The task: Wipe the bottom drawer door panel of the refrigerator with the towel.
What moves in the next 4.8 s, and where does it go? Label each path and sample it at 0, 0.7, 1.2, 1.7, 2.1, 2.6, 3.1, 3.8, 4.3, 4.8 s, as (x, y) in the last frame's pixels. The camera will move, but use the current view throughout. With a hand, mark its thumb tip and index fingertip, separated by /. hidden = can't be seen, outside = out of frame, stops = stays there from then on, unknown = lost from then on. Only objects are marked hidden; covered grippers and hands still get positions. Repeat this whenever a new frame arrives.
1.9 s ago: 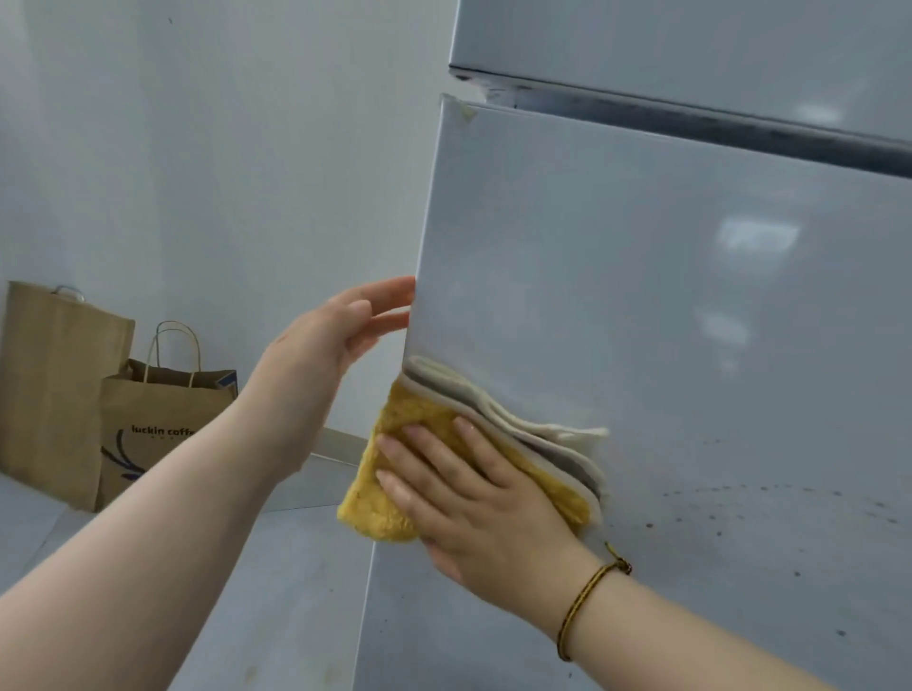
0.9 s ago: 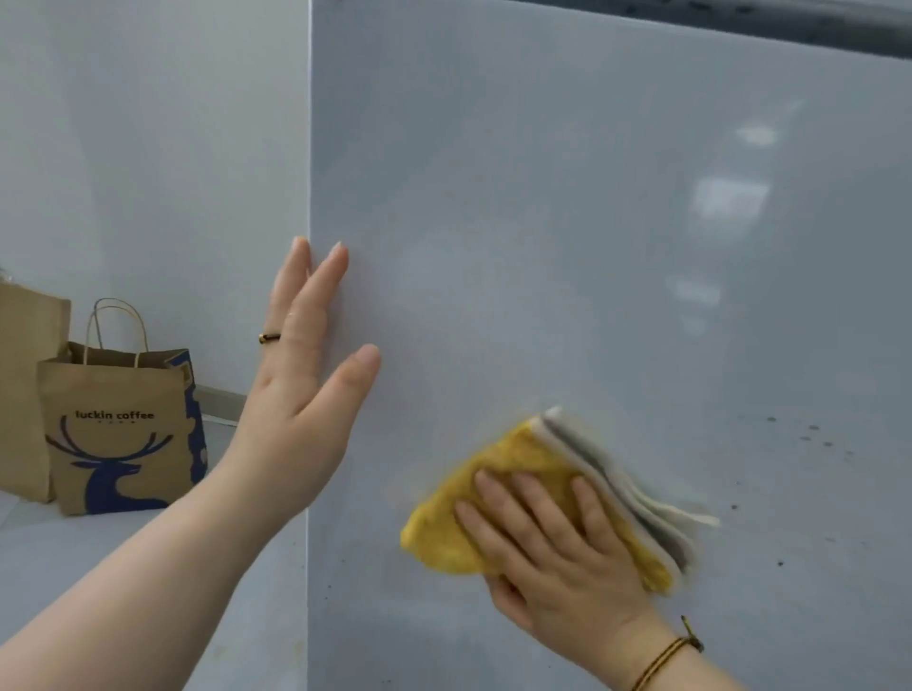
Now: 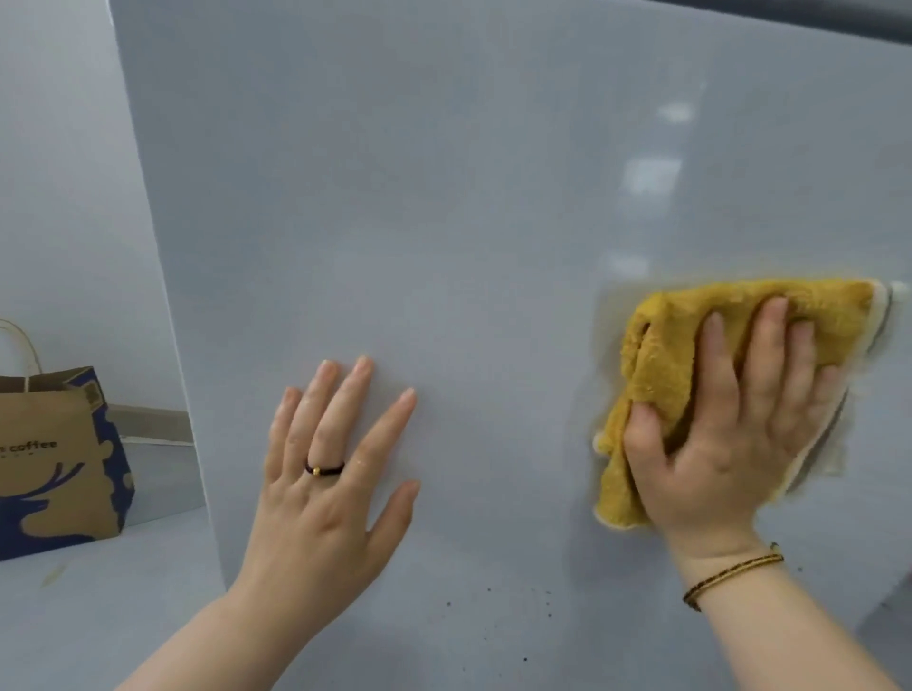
yellow towel with white trim: (734, 378) (675, 484) (750, 422) (827, 394) (830, 476) (888, 499) outside (821, 589) (694, 678) outside
left hand: (414, 459)/(406, 382) (445, 466)/(408, 385) (463, 474)/(417, 386) (483, 495)/(422, 396) (520, 517)/(501, 437) (536, 492)/(505, 423) (575, 506)/(585, 441) (559, 550)/(593, 481) (539, 595)/(563, 521) (539, 608)/(556, 532)
right hand: (644, 379)/(708, 302) (594, 487)/(661, 424) (676, 413)/(741, 344) (751, 389)/(818, 311) (772, 460)/(848, 391) (838, 477)/outside (874, 469)/outside (853, 577)/(909, 567) (738, 660)/(766, 678) outside/(761, 664)

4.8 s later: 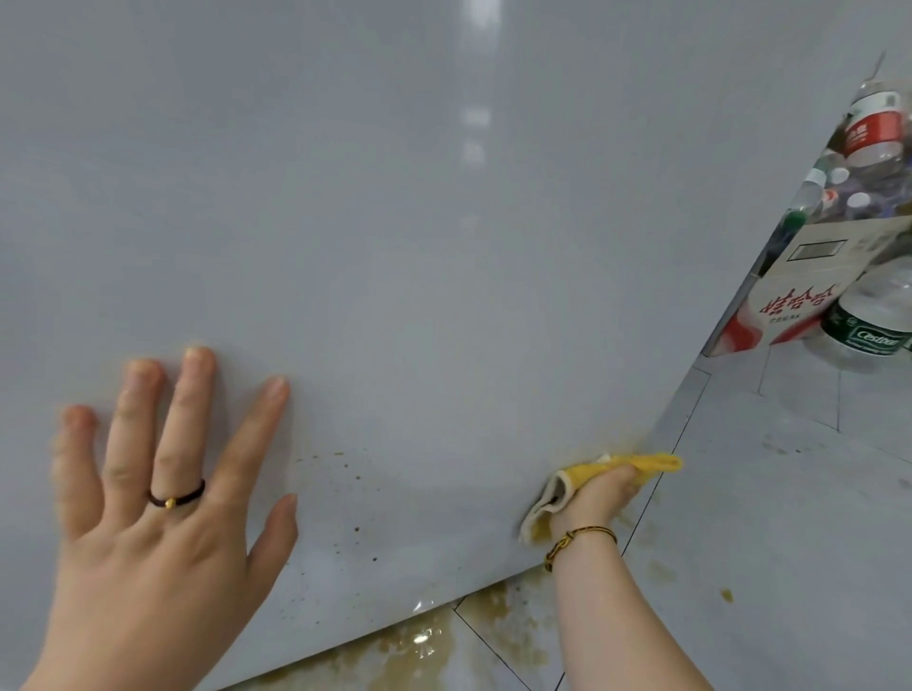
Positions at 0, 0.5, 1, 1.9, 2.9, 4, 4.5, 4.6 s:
yellow towel with white trim: (587, 482) (562, 475) (531, 466) (302, 533) outside outside outside (70, 631)
left hand: (299, 478)/(291, 372) (310, 479)/(289, 351) (320, 476)/(281, 369) outside outside unknown

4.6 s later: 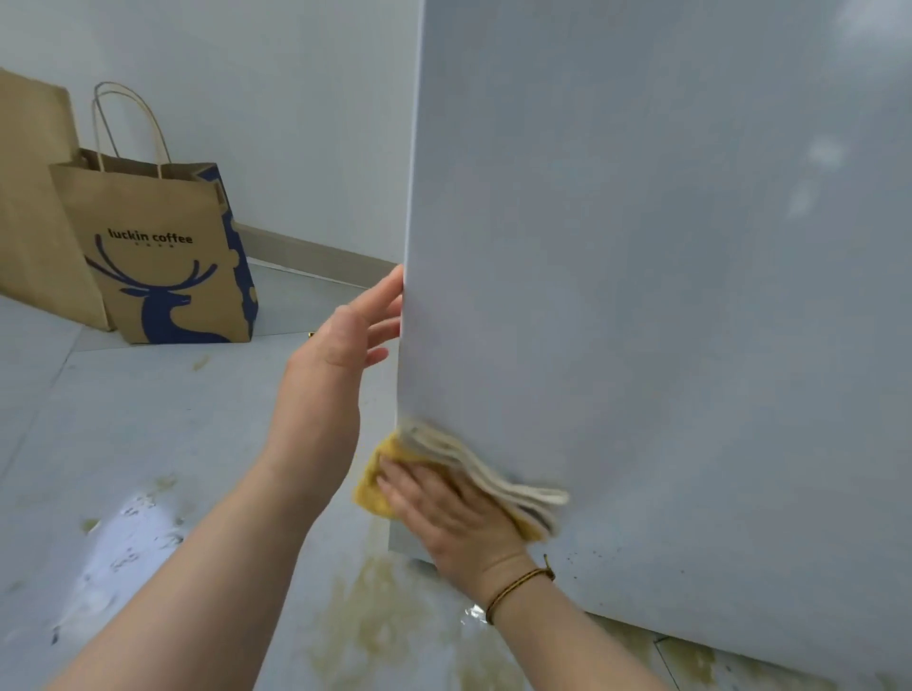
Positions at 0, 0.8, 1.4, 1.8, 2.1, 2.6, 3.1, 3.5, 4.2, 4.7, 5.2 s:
yellow towel with white trim: (456, 477) (535, 554) (598, 540) (669, 584) (683, 601) (622, 603) (747, 630) (877, 647) (633, 625) (694, 647) (780, 683)
left hand: (371, 307)/(423, 269) (467, 470)/(478, 396) (518, 509)/(546, 446) (538, 526)/(564, 459) (547, 550)/(585, 490) (552, 548)/(576, 490) (569, 563)/(594, 505) (606, 581)/(643, 528) (582, 595)/(606, 524) (581, 611)/(610, 545) (584, 608)/(638, 545)
right hand: (431, 502)/(389, 461) (524, 582)/(480, 539) (559, 552)/(520, 519) (623, 584)/(653, 548) (633, 607)/(682, 564) (606, 629)/(568, 570) (746, 621)/(779, 610) (893, 628)/outside (635, 611)/(648, 599) (710, 633)/(713, 611) (792, 688)/(782, 639)

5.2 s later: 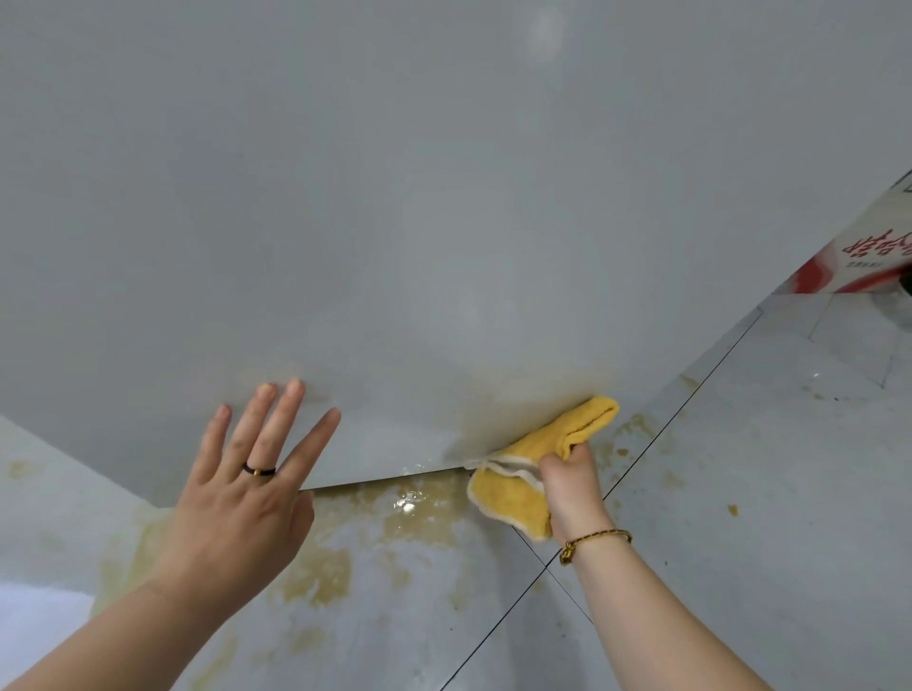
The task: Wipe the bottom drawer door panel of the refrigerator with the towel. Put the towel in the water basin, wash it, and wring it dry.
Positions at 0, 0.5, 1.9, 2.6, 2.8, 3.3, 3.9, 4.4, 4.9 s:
yellow towel with white trim: (539, 463) (562, 421) (120, 274) (248, 408) (299, 271) (383, 437) (276, 570) hidden hidden
left hand: (308, 480)/(342, 397) (122, 411)/(93, 318) outside outside outside outside outside unknown
right hand: (545, 463)/(540, 428) (587, 400)/(530, 384) (113, 296)/outside (240, 424)/(149, 414) (270, 286)/(149, 220) (417, 471)/(305, 442) (249, 495)/(198, 485) unknown

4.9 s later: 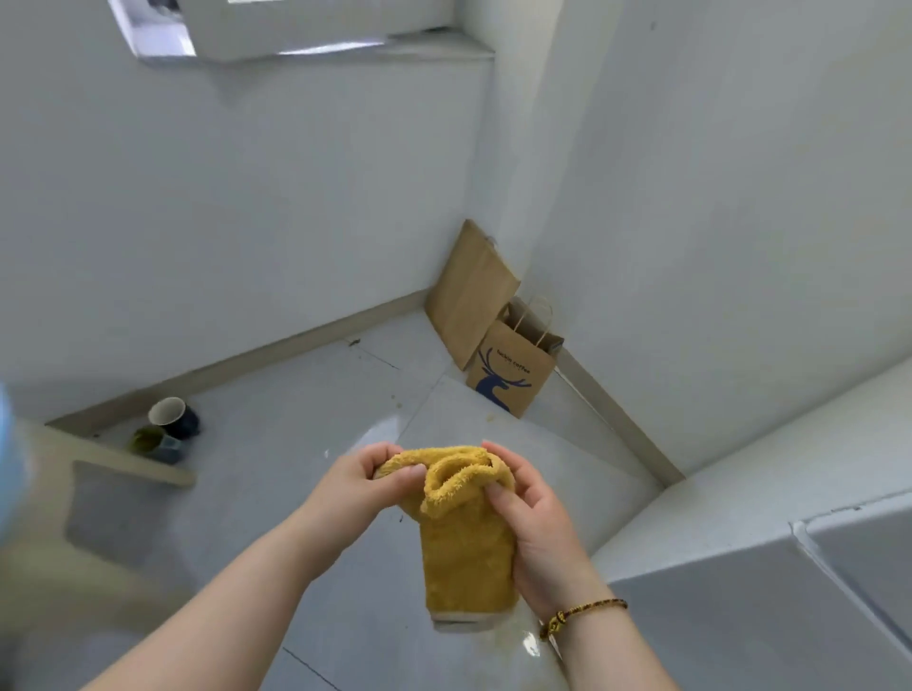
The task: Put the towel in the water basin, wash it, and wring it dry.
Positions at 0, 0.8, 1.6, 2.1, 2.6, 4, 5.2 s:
yellow towel with white trim: (463, 530) outside outside outside outside outside outside
left hand: (434, 468)/(422, 481) outside outside outside outside outside outside
right hand: (480, 477)/(472, 447) outside outside outside outside outside outside

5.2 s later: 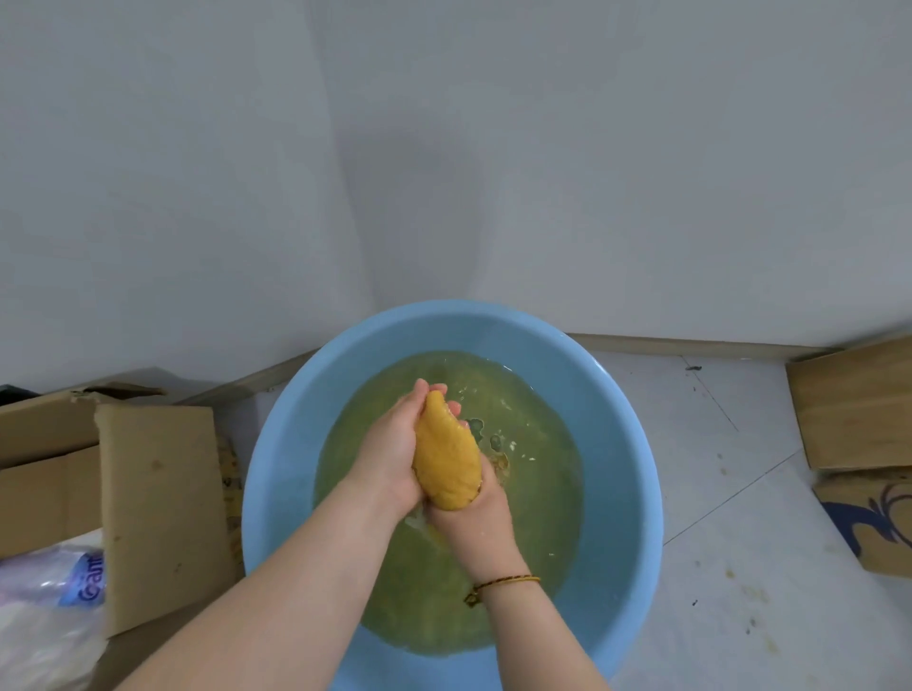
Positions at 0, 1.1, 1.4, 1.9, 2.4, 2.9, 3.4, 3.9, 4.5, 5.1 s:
yellow towel with white trim: (446, 459) (468, 480) (461, 482) (428, 482) (423, 491) (426, 506) (452, 509) (461, 474) (477, 449) (488, 414)
left hand: (431, 378)/(453, 389) (452, 470)/(455, 447) (453, 487)/(450, 440) (421, 413)/(433, 422) (450, 404)/(419, 456) (429, 484)/(446, 407) (430, 520)/(439, 499) (413, 470)/(433, 470) (447, 433)/(470, 364) (489, 314)/(491, 311)
right hand: (418, 481)/(438, 432) (469, 497)/(474, 494) (450, 506)/(462, 497) (442, 512)/(446, 470) (410, 524)/(422, 517) (442, 514)/(449, 481) (472, 517)/(445, 458) (447, 492)/(457, 487) (477, 471)/(485, 461) (482, 466)/(505, 400)

